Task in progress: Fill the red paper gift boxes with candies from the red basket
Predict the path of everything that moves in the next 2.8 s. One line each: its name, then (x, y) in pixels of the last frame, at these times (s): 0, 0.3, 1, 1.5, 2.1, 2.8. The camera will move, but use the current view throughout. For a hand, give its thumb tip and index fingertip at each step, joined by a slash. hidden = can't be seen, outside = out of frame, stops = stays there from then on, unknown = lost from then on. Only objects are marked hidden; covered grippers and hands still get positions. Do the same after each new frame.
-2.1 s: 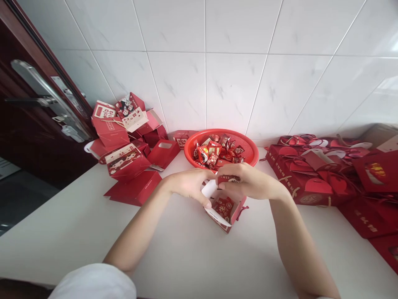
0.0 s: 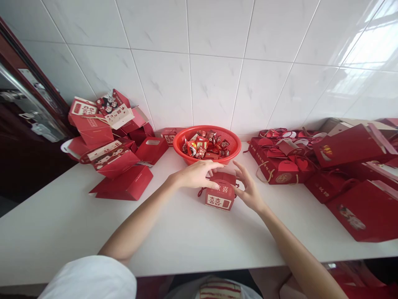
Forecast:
red gift box with cord handles: (221, 191) (220, 192) (221, 192) (224, 192) (230, 197) (314, 191)
left hand: (220, 188)/(225, 169) (220, 188)/(221, 178) (222, 188)/(220, 179) (226, 180)/(227, 177) (240, 191)/(248, 158) (236, 189)/(244, 167)
right hand: (228, 183)/(230, 161) (232, 179)/(224, 177) (245, 174)/(241, 167) (227, 174)/(226, 165) (234, 173)/(234, 158) (332, 170)/(336, 164)

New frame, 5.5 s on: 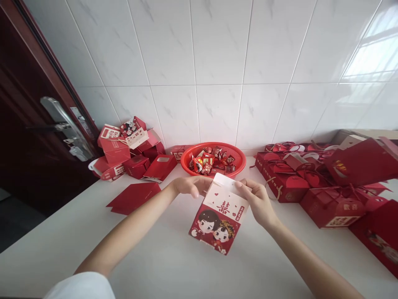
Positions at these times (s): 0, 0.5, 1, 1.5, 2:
left hand: (205, 197)/(217, 190) (221, 189)/(209, 194) (216, 179)/(213, 186) (199, 155)/(200, 156) (201, 162)/(202, 159)
right hand: (236, 181)/(236, 195) (226, 182)/(230, 198) (233, 161)/(231, 175) (215, 154)/(218, 157) (218, 154)/(220, 157)

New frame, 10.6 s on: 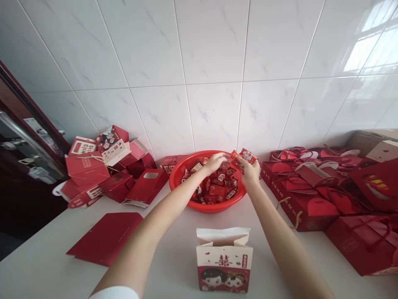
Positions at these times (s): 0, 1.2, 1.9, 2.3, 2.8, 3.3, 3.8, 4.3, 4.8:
cartoon couple gift box: (224, 262) (224, 262) (224, 262) (223, 251) (220, 232) stops
handful of wrapped candies: (244, 158) (240, 158) (272, 165) (260, 196) (229, 198) (227, 206) (225, 213) (218, 219) hidden
left hand: (227, 162)/(232, 162) (225, 156)/(227, 148) (212, 227)/(214, 233) (221, 222)/(220, 219) (221, 233)/(221, 200) (221, 232)/(221, 203) (222, 236)/(222, 200) stops
right hand: (236, 155)/(244, 156) (235, 154)/(239, 154) (257, 174)/(263, 153) (247, 212)/(239, 187) (225, 208)/(215, 195) unknown

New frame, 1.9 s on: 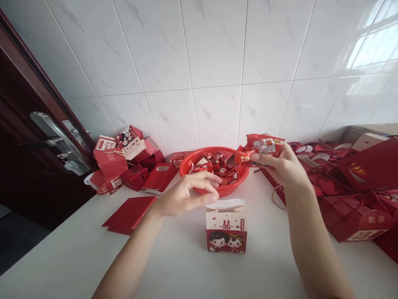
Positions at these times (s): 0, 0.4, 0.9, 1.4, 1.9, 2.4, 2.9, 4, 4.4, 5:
cartoon couple gift box: (226, 228) (226, 220) (223, 208) (223, 209) (223, 209) (223, 210) (223, 210) (230, 215) (234, 213) (232, 218)
handful of wrapped candies: (260, 149) (250, 169) (230, 177) (228, 184) (226, 190) (221, 195) hidden hidden hidden hidden
left hand: (217, 194)/(218, 199) (224, 197)/(223, 196) (224, 205)/(224, 183) (224, 204)/(224, 185) (224, 207)/(224, 182) (224, 207)/(226, 184) (224, 206)/(225, 182) (222, 194)/(221, 174) (224, 195)/(223, 181) (223, 199)/(227, 196)
right hand: (249, 156)/(254, 141) (241, 179)/(236, 165) (226, 184)/(219, 175) unknown

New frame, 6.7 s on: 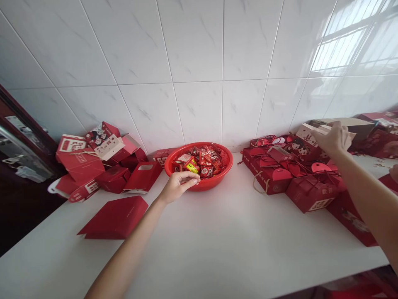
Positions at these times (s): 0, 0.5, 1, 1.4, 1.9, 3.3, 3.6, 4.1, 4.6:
plain red gift box with window: (116, 218) (116, 218) (153, 215) (171, 213) (203, 220) (204, 210) stops
left hand: (200, 181)/(200, 179) (181, 172)/(183, 169) unknown

